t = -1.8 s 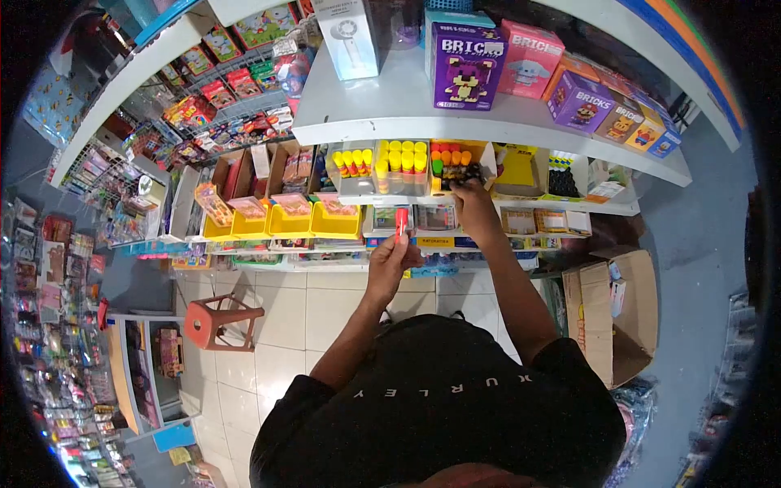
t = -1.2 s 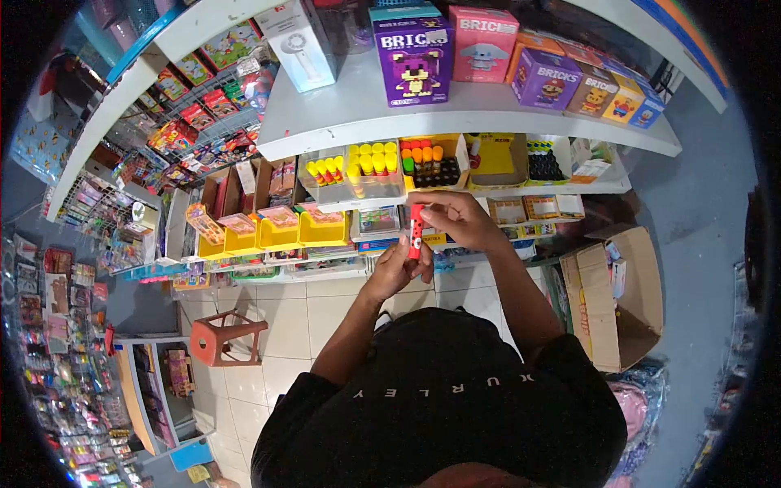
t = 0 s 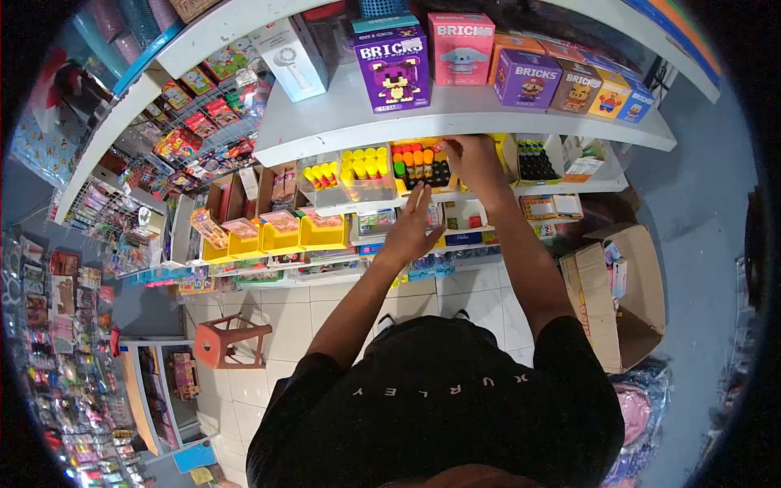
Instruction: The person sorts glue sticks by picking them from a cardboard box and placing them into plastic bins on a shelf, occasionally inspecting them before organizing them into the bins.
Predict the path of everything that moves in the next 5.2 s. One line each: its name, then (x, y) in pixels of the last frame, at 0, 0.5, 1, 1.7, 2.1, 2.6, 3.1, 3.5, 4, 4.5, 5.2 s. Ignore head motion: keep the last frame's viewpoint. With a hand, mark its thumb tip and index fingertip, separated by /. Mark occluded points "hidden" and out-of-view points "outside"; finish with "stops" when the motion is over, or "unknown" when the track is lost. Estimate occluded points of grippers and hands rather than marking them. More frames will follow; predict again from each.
left hand: (440, 227)/(427, 186) (436, 230)/(424, 185) (435, 230)/(424, 185) (410, 241)/(396, 205) (382, 284)/(375, 256) (365, 287)/(367, 267) (449, 309)/(456, 300) (508, 357)/(510, 349) (547, 318)/(547, 311) (573, 258)/(572, 253) (580, 298)/(576, 293)
right hand: (442, 146)/(446, 137) (427, 145)/(428, 142) (435, 151)/(427, 144) (419, 174)/(414, 154) (375, 203)/(372, 176) (392, 262)/(396, 242) (472, 337)/(478, 321) (527, 359)/(531, 347) (565, 326)/(568, 316) (586, 303)/(587, 294) (596, 294)/(594, 293)

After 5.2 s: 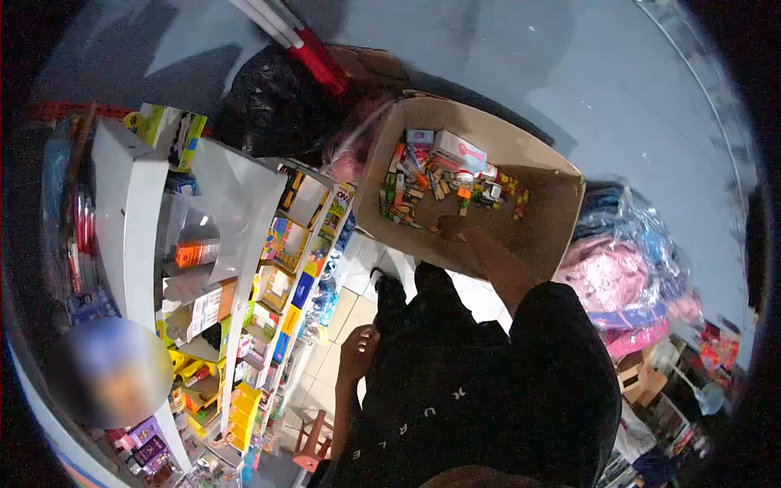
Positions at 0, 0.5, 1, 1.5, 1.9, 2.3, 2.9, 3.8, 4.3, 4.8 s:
small yellow eraser-like pack: hidden hidden hidden hidden hidden hidden (405, 291) (361, 456) (357, 435) (343, 282)
small yellow and blue pack: hidden hidden hidden hidden hidden hidden hidden (351, 468) (343, 447) (333, 400)
left hand: (377, 337)/(373, 326) (386, 350)/(381, 346) (390, 350)/(386, 344) (389, 351)/(384, 346) (387, 350)/(381, 345) (391, 357)/(386, 350) (359, 351)/(356, 333) (351, 464)/(353, 463) (353, 440)/(349, 444) (341, 393)/(344, 395)
right hand: (437, 227)/(438, 220) (407, 196)/(412, 184) (406, 192)/(418, 181) (426, 209)/(434, 199) (429, 220)/(434, 215) (422, 213)/(425, 215) (385, 274)/(385, 275) (368, 464)/(370, 455) (361, 437)/(361, 426) (347, 280)/(351, 275)

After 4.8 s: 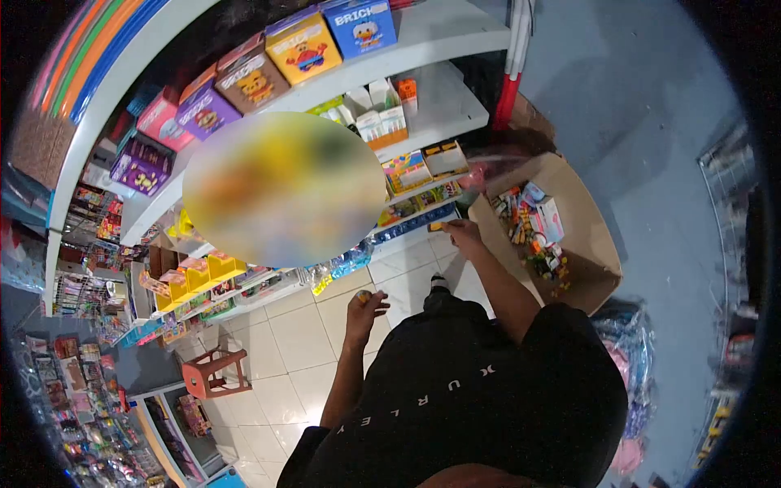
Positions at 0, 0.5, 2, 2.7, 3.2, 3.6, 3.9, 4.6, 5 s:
small yellow eraser-like pack: (436, 226) hidden (415, 193) (344, 247) (338, 264) (379, 213) hidden hidden hidden
small yellow and blue pack: (362, 296) (364, 274) (378, 225) (319, 256) (293, 277) (299, 283) (308, 290) (315, 294) (318, 296)
left hand: (380, 294)/(377, 300) (378, 266)/(380, 275) (367, 219)/(380, 227) (335, 251)/(328, 261) (305, 271)/(303, 279) (309, 275)/(311, 282) (318, 281)/(320, 290) (324, 282)/(327, 292) (327, 284)/(330, 294)
right hand: (442, 225)/(444, 226) (435, 147)/(444, 146) (412, 201)/(408, 183) (343, 253)/(344, 246) (340, 264)/(340, 259) (381, 215)/(387, 217) (375, 198)/(377, 198) stops

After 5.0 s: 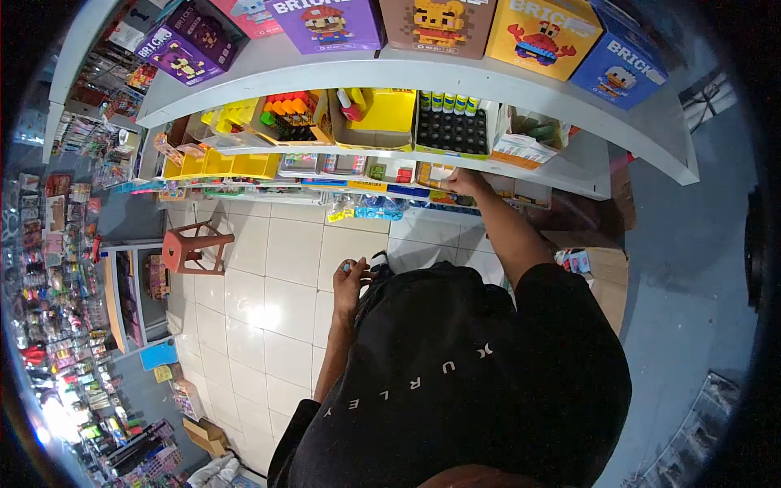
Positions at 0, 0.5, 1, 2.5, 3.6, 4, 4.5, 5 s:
small yellow and blue pack: (347, 267) (348, 265) (347, 269) (357, 237) hidden hidden hidden hidden
left hand: (362, 259)/(360, 270) (363, 258)/(362, 268) (362, 260)/(361, 270) (348, 230)/(363, 239) (434, 231)/(456, 258) (439, 246)/(444, 251) (397, 282)/(399, 275) (394, 283)/(396, 278)
right hand: (445, 185)/(451, 181) (451, 188)/(452, 185) (447, 191)/(451, 186) (449, 193)/(453, 191) (442, 267)/(448, 260) (487, 244)/(490, 241) (492, 170)/(497, 162) (484, 163)/(496, 155)

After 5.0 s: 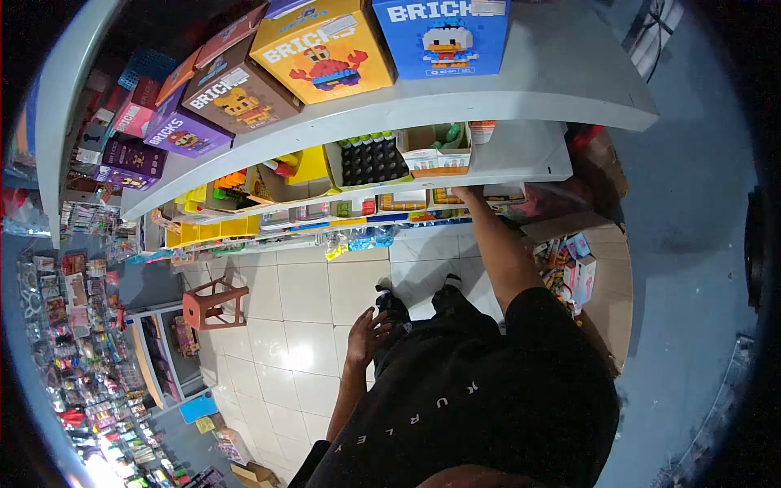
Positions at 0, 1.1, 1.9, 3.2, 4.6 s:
left hand: (368, 315)/(374, 308) (372, 247)/(382, 249) (439, 289)/(441, 287) (404, 341)/(399, 341) (405, 360)/(397, 368)
right hand: (447, 172)/(458, 160) (456, 332)/(462, 331) (547, 341)/(547, 339) (513, 265)/(516, 259) (519, 261)/(524, 257)

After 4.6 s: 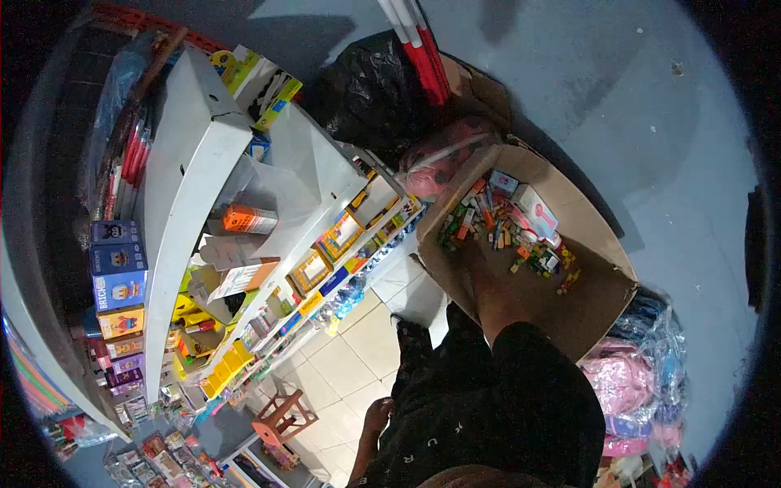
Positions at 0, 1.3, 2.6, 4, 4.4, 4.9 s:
white-capped lime glue stick: hidden hidden (343, 381) (278, 429) (253, 420) (257, 411)
orange-yellow glue stick: hidden hidden hidden (291, 423) (247, 402) (257, 395)
handful of orange glue sticks: hidden hidden (391, 384) (304, 428) (293, 408) (260, 387)
left hand: (392, 401)/(393, 409) (374, 385)/(376, 382) (353, 390)/(363, 376) (278, 424)/(282, 419) (249, 412)/(252, 408) (258, 405)/(262, 399)
right hand: (452, 246)/(459, 237) (494, 278)/(499, 266) (379, 397)/(392, 383) (298, 434)/(306, 427) (285, 410)/(289, 404) (254, 393)/(255, 386)

